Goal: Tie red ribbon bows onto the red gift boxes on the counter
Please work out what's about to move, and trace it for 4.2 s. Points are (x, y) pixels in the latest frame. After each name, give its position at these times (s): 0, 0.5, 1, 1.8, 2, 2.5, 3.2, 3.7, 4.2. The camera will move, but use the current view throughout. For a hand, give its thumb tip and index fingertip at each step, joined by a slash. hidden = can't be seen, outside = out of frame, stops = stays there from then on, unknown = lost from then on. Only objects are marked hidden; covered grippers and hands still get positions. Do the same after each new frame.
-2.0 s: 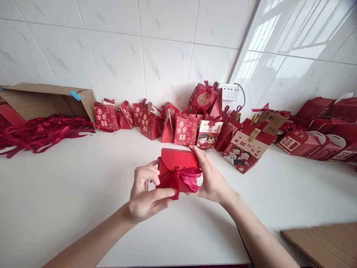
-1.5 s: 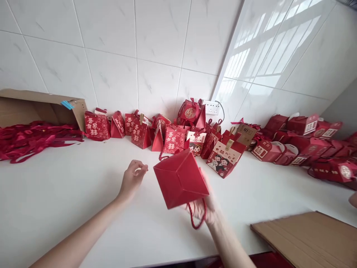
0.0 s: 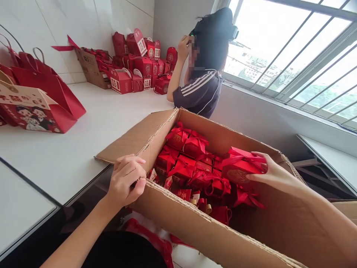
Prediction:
red gift box with ribbon bow and gold emblem: (243, 167) (211, 153) hidden hidden hidden hidden hidden hidden hidden
left hand: (141, 175)/(144, 182) (141, 175)/(145, 182) (52, 176)/(65, 174) outside outside unknown
right hand: (245, 168)/(248, 152) (209, 155)/(217, 144) (197, 134)/(202, 127) unknown

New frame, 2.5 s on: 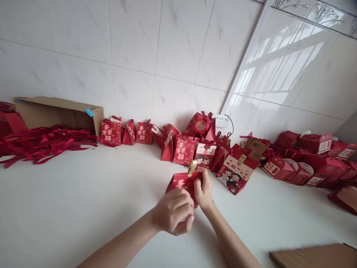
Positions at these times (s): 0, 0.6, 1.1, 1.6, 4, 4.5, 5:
red printed gift box with gold loop: (183, 188) (197, 195) (208, 181) (209, 178) hidden hidden hidden
red printed gift box with red loop: (129, 133) (129, 133) (129, 133) (129, 133) (133, 134) (172, 177) (177, 194)
left hand: (191, 212)/(192, 217) (181, 177)/(176, 169) (196, 195)/(187, 173) (192, 195)/(185, 177) unknown
right hand: (198, 174)/(195, 171) (191, 178)/(192, 182) (213, 168)/(204, 171) (206, 169)/(193, 169) (130, 125)/(132, 126) (186, 168)/(189, 175) (191, 176)/(192, 172)

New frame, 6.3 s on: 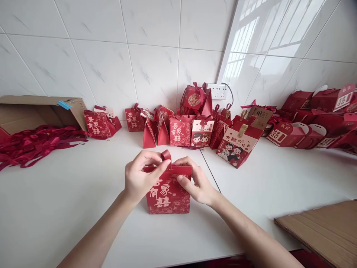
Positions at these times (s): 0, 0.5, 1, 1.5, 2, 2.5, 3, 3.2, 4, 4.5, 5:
red printed gift box with red loop: (168, 190) (170, 191) (171, 192) (171, 192) (171, 192) (172, 191) (195, 158) (199, 167) (202, 171) (173, 151) (176, 152)
left hand: (166, 160)/(161, 162) (169, 166)/(174, 163) (170, 167)/(177, 169) (169, 166)/(177, 164) (169, 171)/(180, 162) (167, 170)/(177, 155) (190, 187)/(178, 153) (187, 189)/(179, 158) (183, 185)/(185, 172) (164, 159)/(160, 150) (160, 150)/(165, 149)
right hand: (177, 175)/(175, 168) (179, 172)/(176, 170) (178, 171)/(177, 173) (178, 171)/(177, 173) (178, 171)/(177, 175) (179, 168)/(179, 171) (220, 140)/(219, 145) (217, 143)/(219, 145) (222, 142)/(209, 138) (196, 147)/(194, 148) (199, 145)/(202, 153)

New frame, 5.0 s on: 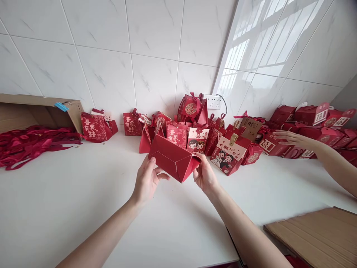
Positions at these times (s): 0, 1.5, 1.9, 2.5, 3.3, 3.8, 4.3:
red printed gift box with red loop: (173, 158) (138, 144) (134, 140) stops
gift box with cartoon wedding couple: (229, 155) (229, 155) (229, 155) (225, 155) (168, 179) (170, 190) (172, 194)
left hand: (158, 156)/(163, 154) (156, 181)/(159, 171) (156, 178)/(161, 168) (165, 182)/(173, 182) (159, 162)/(158, 165) (165, 183)/(173, 180) (167, 167)/(170, 167)
right hand: (195, 152)/(198, 160) (120, 139)/(123, 138) unknown

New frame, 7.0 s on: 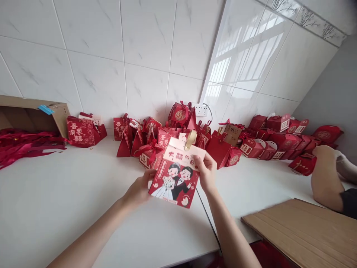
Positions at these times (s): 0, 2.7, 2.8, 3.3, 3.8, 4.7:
plain red gift box with window: (219, 150) (219, 150) (219, 150) (217, 150) (236, 237) (237, 204)
left hand: (160, 187)/(158, 174) (238, 249)/(271, 248) (229, 234)/(248, 224) (219, 201)/(219, 197) (232, 198)/(241, 201) (230, 169)/(224, 166)
right hand: (194, 155)/(191, 154) outside (307, 197)/(314, 209) (220, 145)/(221, 144) (253, 186)/(244, 191) (251, 161)/(253, 166)

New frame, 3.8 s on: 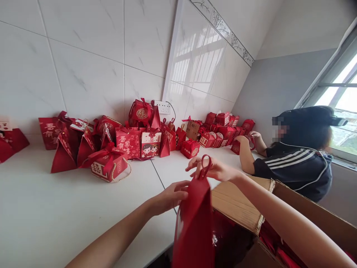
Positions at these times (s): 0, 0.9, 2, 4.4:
plain red gift box with window: (194, 223) (193, 197) (185, 185) (203, 187)
left hand: (190, 191)/(198, 190) (186, 167)/(182, 164) (169, 151)/(168, 154) (177, 157)/(181, 168)
right hand: (204, 177)/(199, 182) (200, 158)/(202, 161) (197, 170)/(186, 161) (213, 179)/(198, 190)

